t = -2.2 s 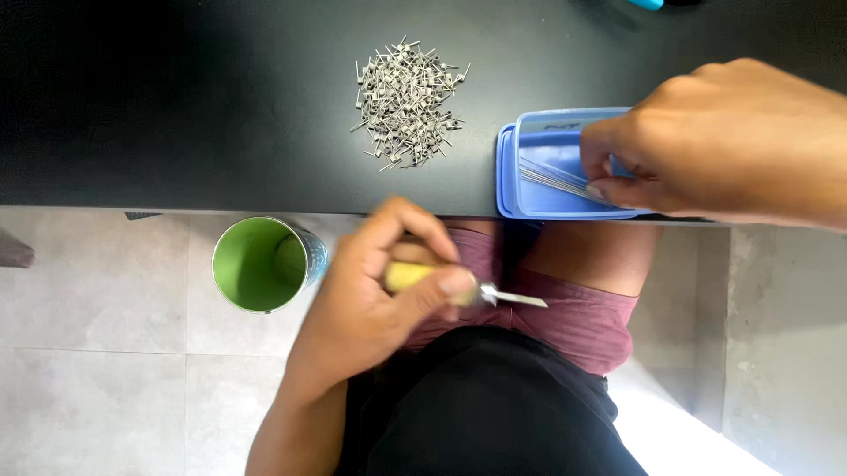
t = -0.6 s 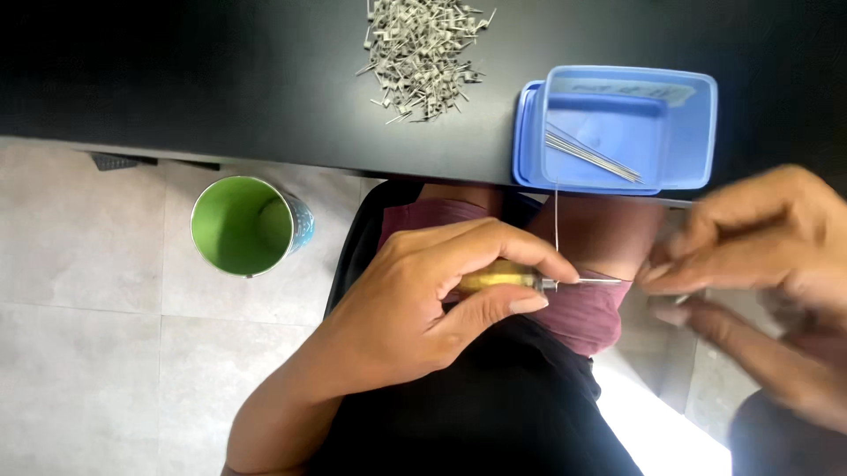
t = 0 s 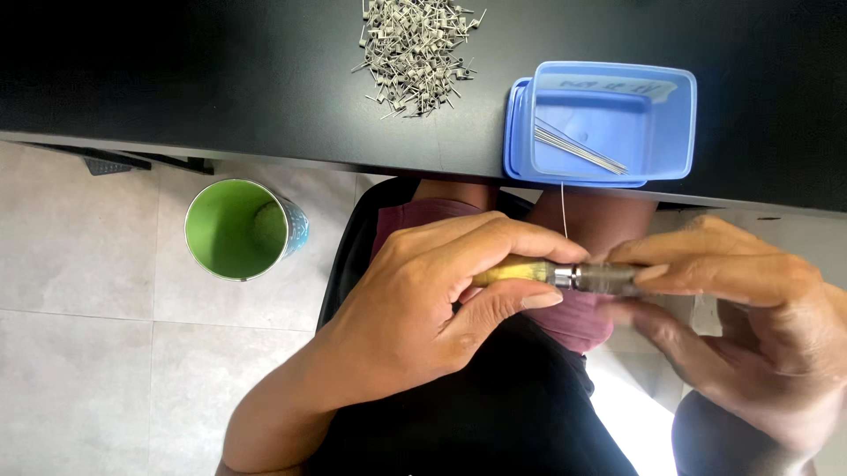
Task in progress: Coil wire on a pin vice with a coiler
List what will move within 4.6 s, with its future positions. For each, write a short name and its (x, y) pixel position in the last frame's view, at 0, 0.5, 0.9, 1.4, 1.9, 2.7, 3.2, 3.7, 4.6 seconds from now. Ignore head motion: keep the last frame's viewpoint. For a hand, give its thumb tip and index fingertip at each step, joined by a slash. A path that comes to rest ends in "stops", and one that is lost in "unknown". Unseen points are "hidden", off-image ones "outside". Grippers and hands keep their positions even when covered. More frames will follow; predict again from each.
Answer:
yellow-handled pin vice: (537, 274) (571, 263) (568, 255) (572, 252) (574, 250) (579, 249) (360, 131) (450, 222) (544, 322)
dark metal coiler: (613, 278) (646, 268) (654, 266) (654, 261) (657, 259) (662, 264) hidden hidden hidden
thin wire piece: (564, 218) (632, 252) (605, 292) (611, 260) (614, 269) (625, 259) hidden hidden hidden
left hand: (553, 294)/(576, 255) (581, 260)/(584, 262) (549, 245)/(614, 248) (568, 246)/(616, 240) (557, 243)/(614, 232) (599, 276)/(576, 226) (403, 84)/(352, 106) (466, 198)/(438, 188) (565, 331)/(572, 320)
right hand: (627, 320)/(665, 283) (660, 300)/(649, 267) (683, 286)/(661, 275) (630, 310)/(656, 220) (658, 262)/(707, 252) (679, 272)/(655, 292) (680, 135)/(644, 137) (598, 163)/(623, 154) (606, 306)/(617, 320)

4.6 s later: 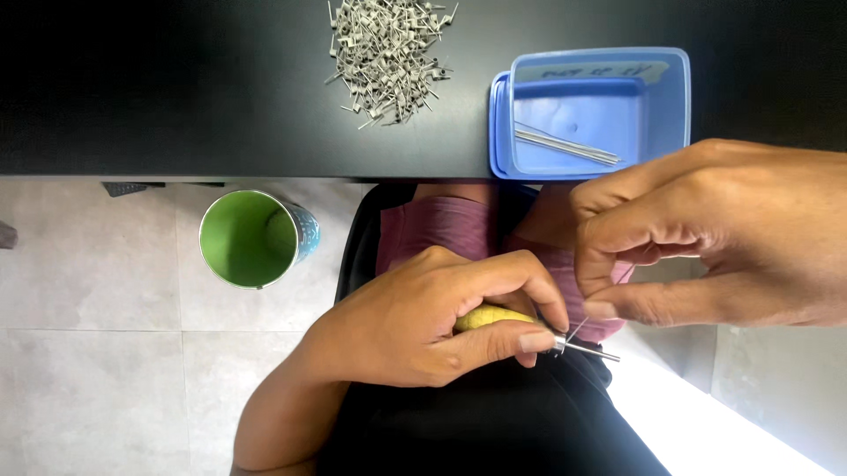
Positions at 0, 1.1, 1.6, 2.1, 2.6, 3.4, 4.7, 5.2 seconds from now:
yellow-handled pin vice: (527, 331) (503, 272) (523, 288) (565, 295) (556, 265) (556, 259) (476, 227) (355, 203)
dark metal coiler: hidden (691, 283) (626, 277) (654, 274) (649, 260) (650, 257) (644, 231) (655, 159)
thin wire piece: (598, 304) (537, 206) (551, 226) (609, 284) (598, 305) (601, 279) (528, 232) hidden
left hand: (547, 341)/(557, 327) (522, 283)/(547, 264) (541, 309)/(568, 264) (583, 307)/(588, 271) (538, 245)/(601, 244) (542, 244)/(609, 244) (501, 196)/(471, 197) (360, 153)/(328, 166)
right hand: (601, 304)/(613, 318) (652, 300)/(648, 270) (623, 354)/(678, 277) (700, 296)/(674, 284) (674, 279)/(665, 275) (691, 266)/(674, 283) (646, 266)/(675, 235) (586, 157)/(623, 137)

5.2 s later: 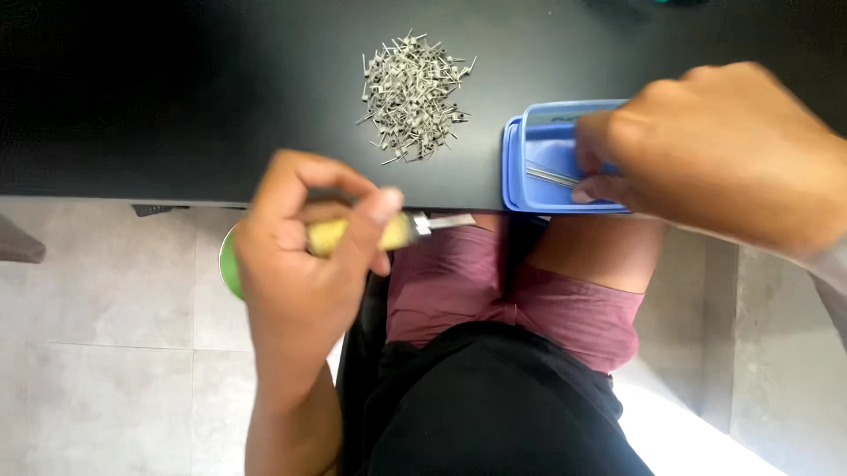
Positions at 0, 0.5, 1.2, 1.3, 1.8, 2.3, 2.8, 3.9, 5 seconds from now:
yellow-handled pin vice: (384, 231) (504, 314) (527, 328) (529, 332) (532, 355) (533, 359) (501, 294) (537, 295) (552, 283)
dark metal coiler: (652, 198) (660, 139) (690, 122) (700, 143) (710, 196) (718, 236) (724, 268) (626, 287) (636, 278)
thin wire piece: hidden (601, 166) (606, 168) (620, 180) (604, 326) (602, 331) (525, 233) (604, 271) (594, 278)
left hand: (391, 189)/(362, 200) (524, 313)/(517, 294) (539, 351)/(548, 319) (538, 357)/(552, 323) (549, 367)/(561, 353) (550, 375)/(565, 359) (510, 301)/(536, 291) (540, 290)/(558, 289) (555, 280)/(568, 267)
right hand: (590, 193)/(624, 176) (622, 179)/(629, 165) (617, 164)/(631, 158) (624, 187)/(635, 186) (601, 336)/(605, 340) (599, 341)/(607, 346) (729, 273)/(701, 251) (646, 311)/(637, 287) (646, 306)/(660, 256)

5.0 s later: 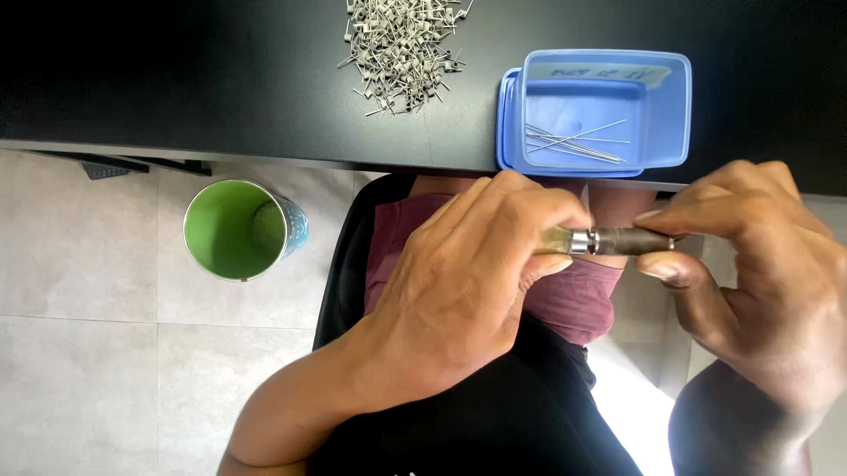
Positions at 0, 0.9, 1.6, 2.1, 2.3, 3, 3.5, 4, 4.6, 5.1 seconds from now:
yellow-handled pin vice: (552, 241) (559, 242) (316, 122) (413, 224) (477, 265) (525, 315) (526, 323) (541, 332) (513, 259) (537, 272)
dark metal coiler: (634, 241) (641, 245) (650, 171) (655, 127) (656, 112) hidden hidden hidden (646, 258) (629, 273)
thin wire piece: hidden hidden hidden hidden (601, 141) (593, 300) (595, 296) (577, 259) (546, 196) (570, 317)
left hand: (554, 239)/(572, 221) (566, 237)/(589, 225) (349, 70)/(300, 90) (424, 197)/(400, 192) (488, 263)/(478, 242) (548, 322)/(554, 313) (548, 338)/(557, 321) (561, 352)/(589, 346) (536, 273)/(553, 251) (561, 290)/(575, 250)
right hand: (643, 269)/(658, 219) (612, 273)/(640, 229) (628, 137)/(607, 120) (591, 160)/(609, 145) (621, 150)/(625, 143) (588, 311)/(596, 325) (584, 311)/(592, 334) (592, 321)/(590, 332) (626, 280)/(668, 236) (627, 300)/(625, 260)

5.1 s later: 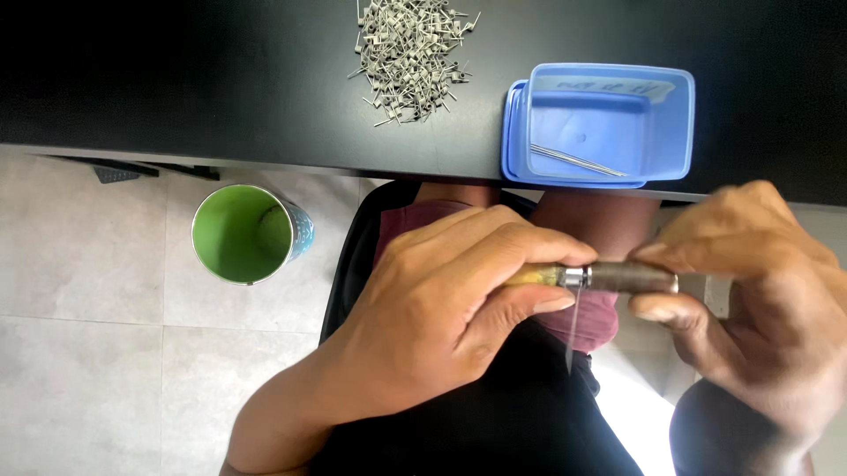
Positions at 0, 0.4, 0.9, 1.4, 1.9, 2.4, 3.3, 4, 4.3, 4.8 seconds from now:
yellow-handled pin vice: (543, 275) (564, 259) (562, 251) (569, 257) (565, 254) (567, 247) (383, 176) (510, 278) (530, 299) (540, 336)
dark metal coiler: (633, 278) (638, 262) (644, 255) (652, 262) (650, 261) (649, 258) hidden (674, 99) (726, 163) hidden
thin wire piece: (574, 320) (622, 248) (600, 231) (612, 261) (610, 263) (611, 255) hidden hidden hidden hidden
thin wire piece: hidden hidden hidden hidden hidden hidden hidden (608, 130) (636, 217) (605, 306)
left hand: (565, 292)/(579, 255) (567, 258)/(588, 253) (563, 253)/(589, 229) (571, 249)/(627, 229) (551, 236)/(617, 246) (585, 263)/(571, 238) (392, 140)/(354, 158) (520, 277)/(523, 267) (545, 313)/(563, 295) (562, 347)/(569, 333)
right hand: (630, 304)/(629, 265) (635, 263)/(679, 257) (656, 285)/(666, 232) (689, 278)/(663, 268) (691, 272)/(665, 278) (645, 282)/(644, 267) (605, 126)/(646, 111) (629, 132)/(635, 126) (638, 218)/(664, 234) (605, 320)/(593, 321)

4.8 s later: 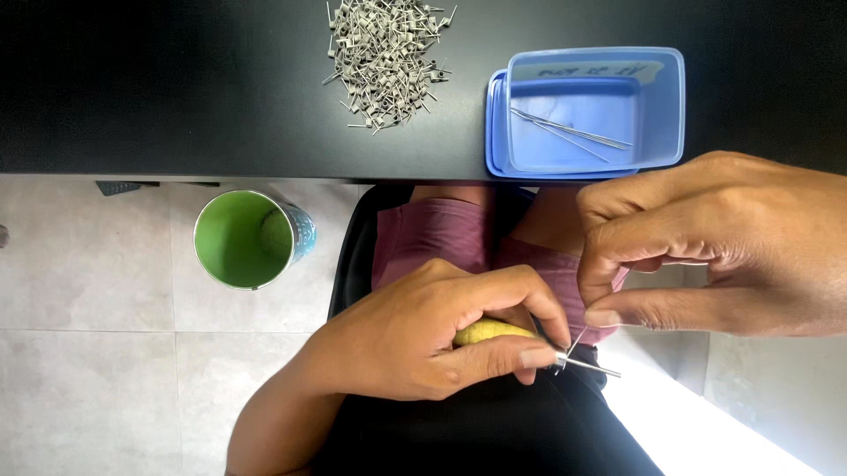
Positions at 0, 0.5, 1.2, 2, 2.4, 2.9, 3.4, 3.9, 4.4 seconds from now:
yellow-handled pin vice: (527, 345) (532, 362) (506, 285) (543, 291) (561, 278) (562, 268) (557, 268) (565, 269) (563, 262)
dark metal coiler: hidden hidden (650, 268) (648, 286) (643, 271) (646, 262) (647, 263) stops
thin wire piece: (596, 309) (575, 277) (538, 220) (597, 287) (628, 252) (602, 265) (600, 253) (604, 267) (611, 264)
left hand: (549, 358)/(557, 340) (559, 378)/(594, 374) (530, 298)/(554, 269) (565, 309)/(590, 269) (552, 269)/(583, 262) (555, 253)/(595, 244) (564, 260)/(573, 253) (575, 265)/(604, 242) (580, 269)/(598, 241)
right hand: (596, 325)/(585, 325) (609, 334)/(601, 333) (626, 302)/(697, 250) (648, 313)/(656, 267) (626, 317)/(662, 253) (647, 263)/(683, 253) (651, 289)/(662, 238) (673, 290)/(664, 259) (635, 296)/(639, 257)

